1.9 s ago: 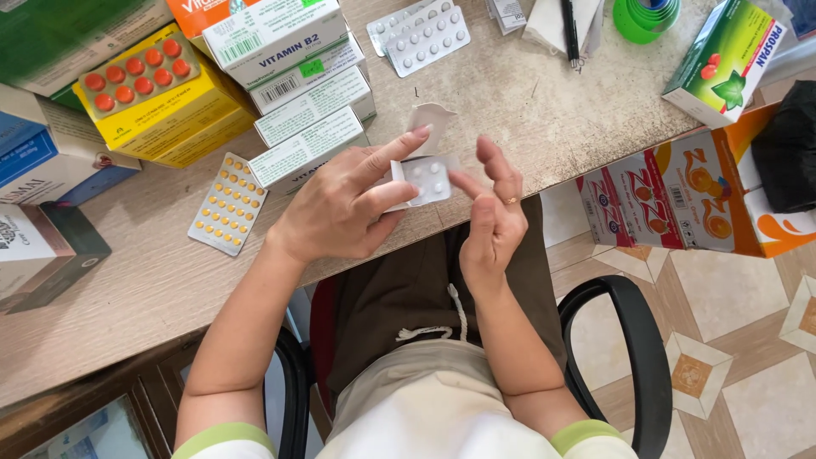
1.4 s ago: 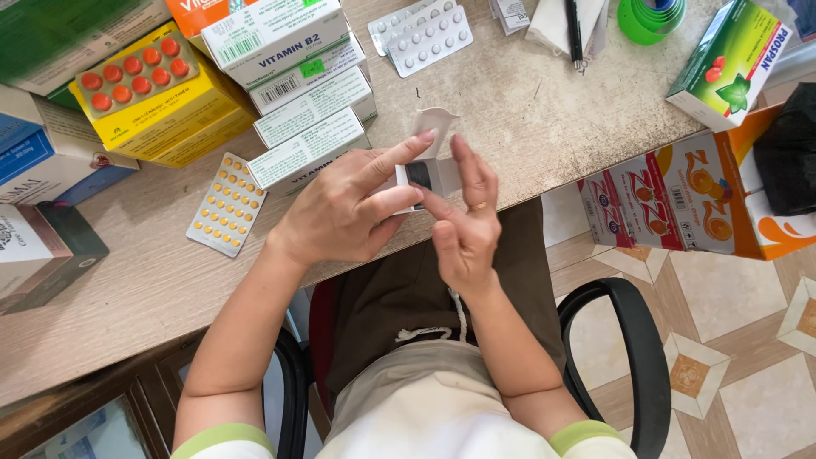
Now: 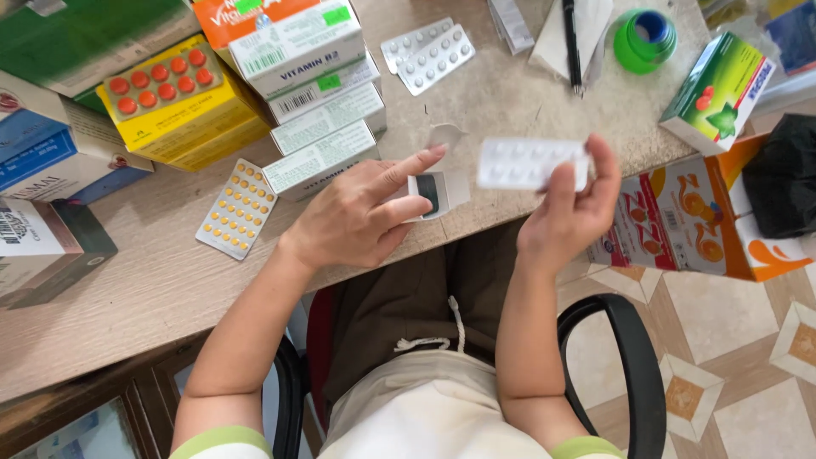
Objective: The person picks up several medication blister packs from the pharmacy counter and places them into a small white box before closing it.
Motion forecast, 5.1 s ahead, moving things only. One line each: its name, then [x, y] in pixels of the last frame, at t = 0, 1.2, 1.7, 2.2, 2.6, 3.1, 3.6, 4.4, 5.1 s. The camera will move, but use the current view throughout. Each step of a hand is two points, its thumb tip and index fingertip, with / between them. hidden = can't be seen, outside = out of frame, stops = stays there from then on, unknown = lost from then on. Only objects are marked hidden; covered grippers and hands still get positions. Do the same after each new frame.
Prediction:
blister pack of white pills: [532, 166] [460, 200] hidden hidden hidden hidden hidden hidden hidden
blister pack of white pills: [436, 60] [436, 60] [436, 60] [436, 60] [445, 93] [492, 136] [507, 138] [472, 199] [440, 192]
blister pack of white pills: [414, 41] [414, 41] [414, 41] [414, 41] [422, 83] [480, 111] stops
right hand: [555, 163]/[589, 141] [463, 207]/[502, 174] [451, 224]/[440, 194] [466, 75]/[464, 42] [441, 111]/[434, 80] [508, 135]/[537, 114] [512, 141]/[553, 120] [483, 216]/[527, 176] [441, 228]/[444, 201]

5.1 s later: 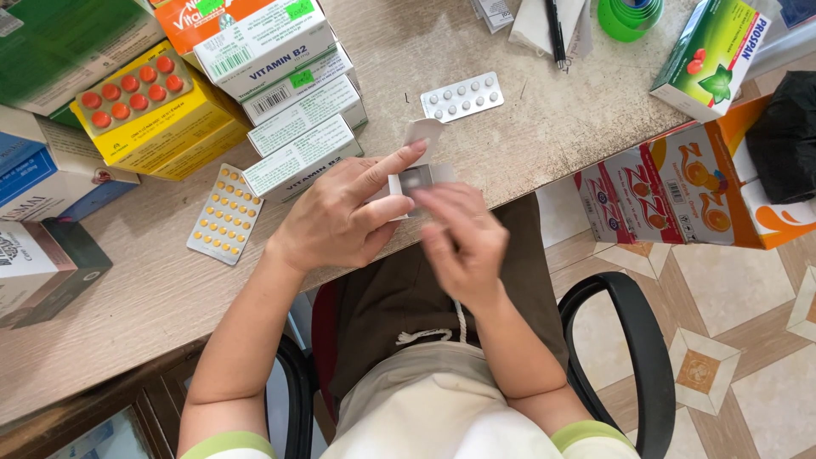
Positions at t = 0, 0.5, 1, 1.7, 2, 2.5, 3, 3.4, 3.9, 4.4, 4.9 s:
small white medicine box: [408, 189] [412, 185] [411, 186] [407, 185] [400, 187] [408, 188] [409, 188] [420, 180] [411, 173] [422, 155] [413, 155]
blister pack of white pills: [462, 97] [462, 97] [465, 105] [511, 166] [459, 182] [421, 189] [416, 189] hidden hidden hidden hidden
folded paper leaflet: [493, 13] [493, 13] [493, 13] [493, 13] [493, 13] [493, 13] [493, 13] [493, 13] [493, 13] outside [489, 8]
left hand: [390, 216]/[403, 203] [394, 214]/[398, 202] [392, 213]/[393, 203] [391, 211]/[387, 200] [393, 213]/[394, 203] [397, 217]/[403, 204] [397, 215]/[404, 198] [421, 224]/[389, 202] [423, 214]/[368, 165] [415, 202]/[361, 166] [418, 210]/[353, 162]
right hand: [423, 221]/[424, 192] [465, 186]/[469, 151] [473, 112]/[503, 80] [539, 175]/[589, 137] [485, 188]/[521, 144] [429, 209]/[446, 164] [433, 208]/[437, 176] [456, 221]/[452, 193] [426, 198]/[479, 125] [469, 2]/outside [512, 11]/outside

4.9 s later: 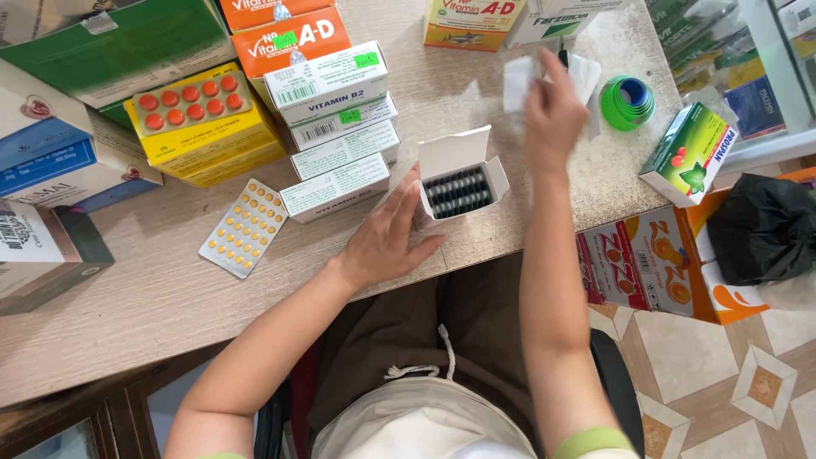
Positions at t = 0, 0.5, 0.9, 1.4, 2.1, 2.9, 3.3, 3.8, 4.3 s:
small white medicine box: [456, 191] [464, 191] [464, 191] [464, 191] [464, 191] [496, 233] [494, 235] stops
folded paper leaflet: [519, 84] [503, 269] [480, 257] [480, 272] [505, 274] [555, 274] [532, 254] [511, 239] hidden
left hand: [443, 241]/[411, 187] [477, 274]/[477, 235] [451, 242]/[457, 242] [458, 252]/[453, 250] [464, 276]/[452, 253] [463, 238]/[488, 223] [457, 239]/[484, 212] [455, 245]/[487, 212] [447, 244]/[475, 205]
right hand: [538, 90]/[547, 57] [527, 259]/[567, 218] [507, 263]/[497, 236] [474, 268]/[476, 260] [504, 272]/[509, 266] [559, 272]/[570, 267] [534, 264]/[536, 254] [511, 248]/[508, 228] [505, 240]/[495, 221]

